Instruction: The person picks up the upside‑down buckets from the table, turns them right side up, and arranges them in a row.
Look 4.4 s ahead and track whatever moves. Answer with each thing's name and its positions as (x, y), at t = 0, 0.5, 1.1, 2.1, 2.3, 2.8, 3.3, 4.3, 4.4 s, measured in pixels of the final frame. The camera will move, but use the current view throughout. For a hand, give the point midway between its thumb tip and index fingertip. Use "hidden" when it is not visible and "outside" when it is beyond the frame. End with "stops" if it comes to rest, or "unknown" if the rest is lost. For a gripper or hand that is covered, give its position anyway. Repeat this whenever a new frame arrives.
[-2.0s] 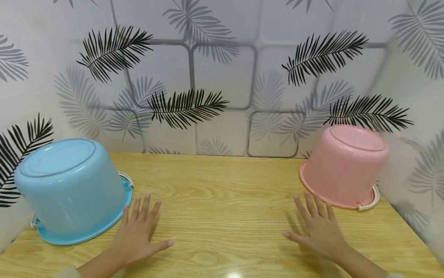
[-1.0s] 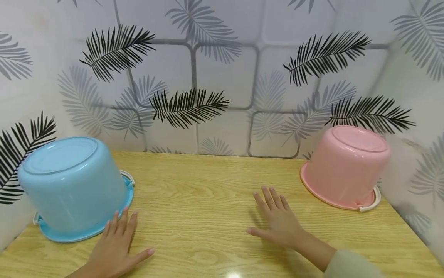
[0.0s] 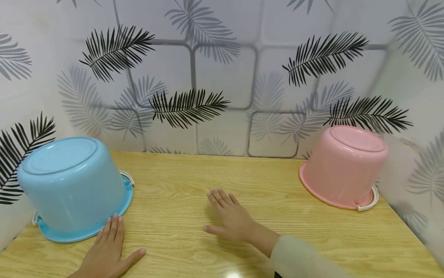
light blue plastic bucket: (74, 188) (74, 188) (74, 188) (74, 188) (75, 188) (80, 188) (85, 190) (98, 191) (99, 191)
left hand: (141, 225) (141, 226) (141, 226) (140, 225) (141, 225) (144, 226) (149, 228) (158, 230) (159, 231)
right hand: (208, 203) (191, 202) (181, 197) (162, 201) (160, 203) unknown

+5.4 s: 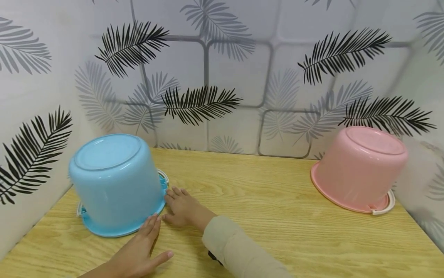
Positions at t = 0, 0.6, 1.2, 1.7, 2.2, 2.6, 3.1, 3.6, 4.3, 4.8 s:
light blue plastic bucket: (118, 185) (138, 177) (146, 175) (156, 173) (162, 173) (165, 174) (170, 174) (175, 175) (183, 176) (190, 176)
left hand: (173, 225) (178, 224) (173, 225) (161, 221) (153, 214) (153, 213) (156, 211) (158, 210) (164, 210) unknown
right hand: (169, 200) (182, 199) (188, 200) (195, 199) (201, 199) unknown

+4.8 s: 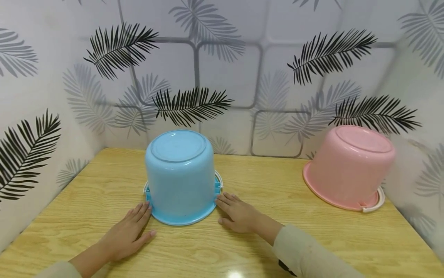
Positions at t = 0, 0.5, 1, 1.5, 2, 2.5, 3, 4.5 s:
light blue plastic bucket: (181, 178) (186, 180) (190, 181) (194, 181) (199, 182) (203, 183) (208, 184) (220, 187)

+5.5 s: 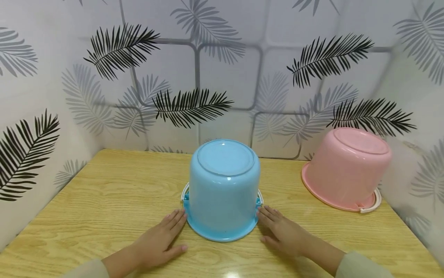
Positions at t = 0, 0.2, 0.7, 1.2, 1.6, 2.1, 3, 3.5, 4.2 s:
light blue plastic bucket: (223, 190) (224, 189) (224, 190) (224, 190) (223, 192) (224, 191) (222, 156) stops
left hand: (192, 221) (189, 215) (193, 203) (195, 200) (195, 203) (193, 203) (191, 178) (190, 174) (189, 167)
right hand: (256, 218) (257, 212) (253, 202) (252, 202) (251, 205) (253, 205) (254, 181) (258, 172) (259, 166)

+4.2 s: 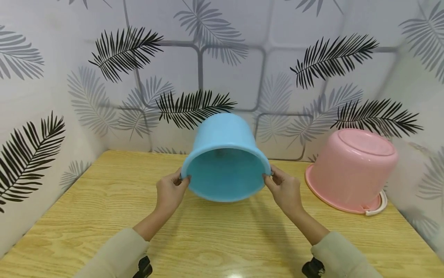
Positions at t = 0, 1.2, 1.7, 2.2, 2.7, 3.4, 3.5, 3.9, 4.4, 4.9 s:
left hand: (192, 168) (192, 156) (191, 150) (187, 148) (188, 146) (189, 142) (189, 142) (190, 141) (191, 144) (192, 149)
right hand: (262, 168) (267, 157) (269, 154) (262, 160) (261, 156) (259, 151) (259, 150) (258, 150) (257, 152) (256, 154)

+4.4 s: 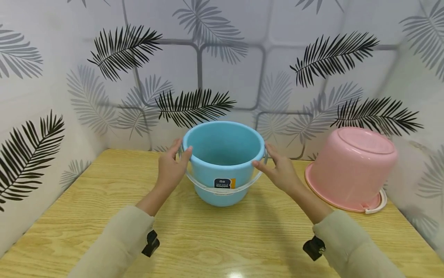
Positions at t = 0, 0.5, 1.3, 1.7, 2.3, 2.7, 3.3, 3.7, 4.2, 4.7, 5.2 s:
light blue plastic bucket: (223, 164) (222, 164) (217, 165) (213, 165) (209, 165) stops
left hand: (191, 143) (192, 148) (186, 150) (182, 150) (177, 150) (176, 150) (178, 153) (207, 177) (224, 205) (233, 218) (235, 225)

